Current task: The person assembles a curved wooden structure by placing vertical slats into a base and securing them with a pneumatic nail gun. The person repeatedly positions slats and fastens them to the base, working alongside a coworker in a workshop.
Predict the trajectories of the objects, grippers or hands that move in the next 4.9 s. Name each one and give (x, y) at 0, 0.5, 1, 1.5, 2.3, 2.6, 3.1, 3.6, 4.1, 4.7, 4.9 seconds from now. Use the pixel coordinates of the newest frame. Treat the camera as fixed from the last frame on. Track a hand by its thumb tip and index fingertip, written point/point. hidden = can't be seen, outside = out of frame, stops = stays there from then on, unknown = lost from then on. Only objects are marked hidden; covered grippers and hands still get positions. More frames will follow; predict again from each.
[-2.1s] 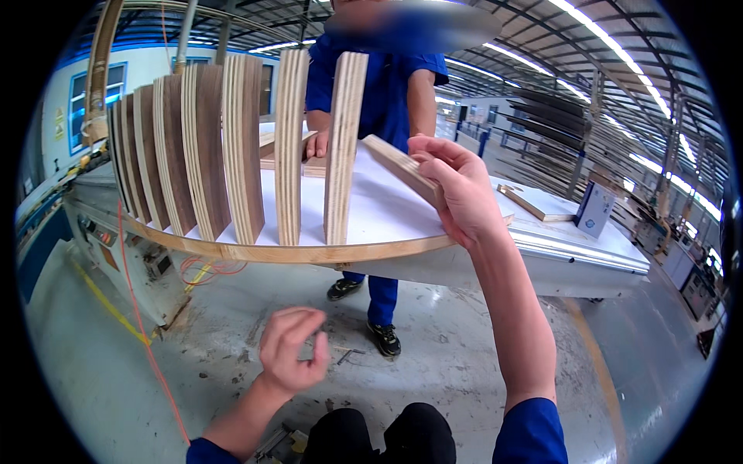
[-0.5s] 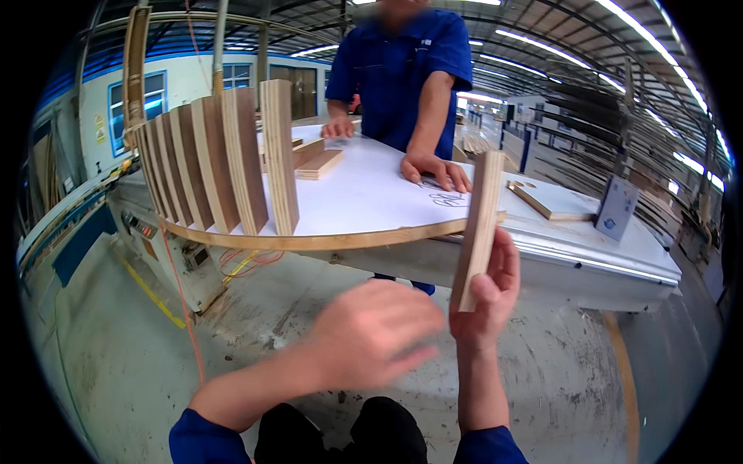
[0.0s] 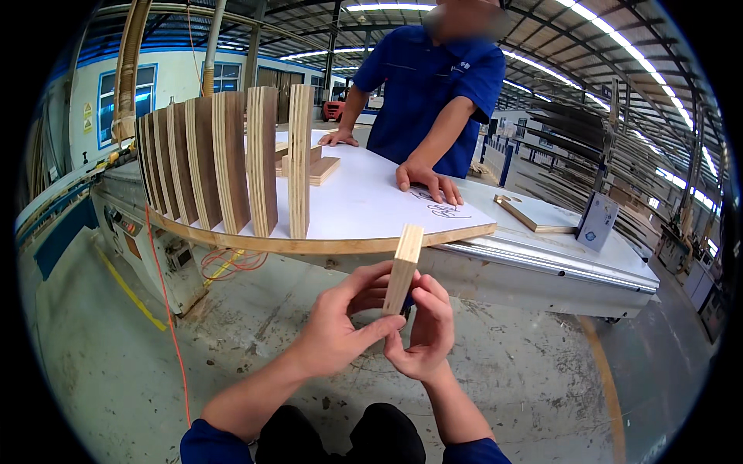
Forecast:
plywood slat with dark veneer: (403, 269) (400, 278) (400, 271) (397, 244) (346, 161) (352, 160) stops
left hand: (403, 322)/(396, 260) (375, 325)/(367, 264) (365, 330)/(358, 277) (362, 310)/(346, 259) (296, 252)/(269, 225) (299, 253)/(269, 225) (297, 253)/(254, 222) (297, 253)/(253, 222) (296, 254)/(252, 223) (301, 254)/(252, 224) (303, 256)/(253, 223)
right hand: (387, 331)/(417, 288) (453, 252)/(440, 209) (469, 220)/(442, 197) (434, 210)/(450, 158) (326, 218)/(329, 192) (334, 240)/(338, 193) (338, 244)/(348, 218) (339, 241)/(351, 217) stops

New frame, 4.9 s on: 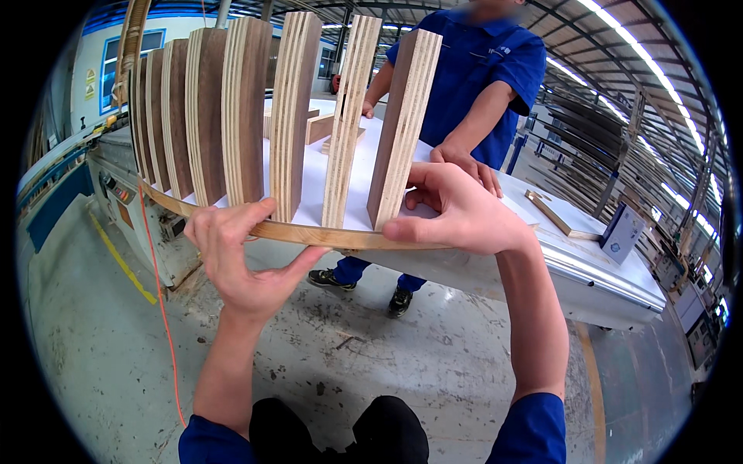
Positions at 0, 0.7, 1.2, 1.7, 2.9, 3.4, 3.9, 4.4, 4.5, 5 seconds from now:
plywood slat with dark veneer: (404, 131) (433, 117) (444, 119) (396, 128) stops
left hand: (328, 247)/(268, 204) (328, 244)/(270, 209) (316, 245)/(270, 207) (326, 244)/(268, 205) (325, 245)/(268, 205) (316, 247)/(267, 206) (324, 246)/(268, 208) (317, 247)/(268, 205) (325, 246)/(269, 206) (312, 245)/(269, 205)
right hand: (388, 229)/(390, 201) (382, 196)/(390, 161) (393, 209)/(392, 184) (384, 231)/(389, 202) (385, 233)/(386, 205) (388, 233)/(388, 205) (388, 233)/(389, 207) (387, 235)/(389, 202) (388, 224)/(385, 191) (455, 8)/outside

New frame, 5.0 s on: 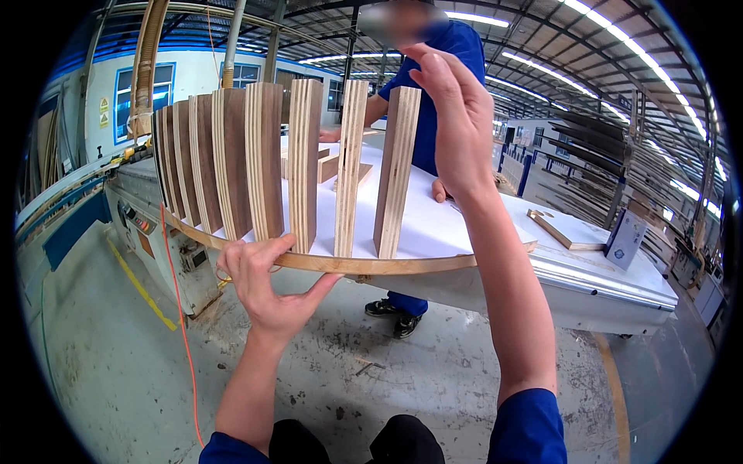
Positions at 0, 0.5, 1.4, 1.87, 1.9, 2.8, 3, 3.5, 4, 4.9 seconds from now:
plywood slat with dark veneer: (396, 172) (395, 174) (402, 178) (405, 180) (410, 182) (391, 176) stops
yellow pneumatic nail gun: hidden hidden (281, 445) (285, 447) (284, 446) (348, 348) (384, 344) (401, 343) (406, 347) (408, 350)
left hand: (328, 272)/(290, 238) (329, 273)/(290, 239) (299, 428)/(289, 424) (327, 445)/(318, 434) (327, 444)/(320, 433) (316, 341)/(337, 336) (352, 330)/(370, 330) (365, 325)/(381, 324) (368, 329)/(384, 330) (367, 337)/(387, 333)
right hand: (431, 59)/(400, 47) (403, 76)/(382, 75) (425, 81)/(404, 78) (428, 79)/(405, 73) (430, 81)/(408, 74) (385, 115)/(367, 120) (389, 117)/(371, 119) (393, 111)/(376, 111) (404, 86)/(386, 85) (400, 85)/(383, 87)

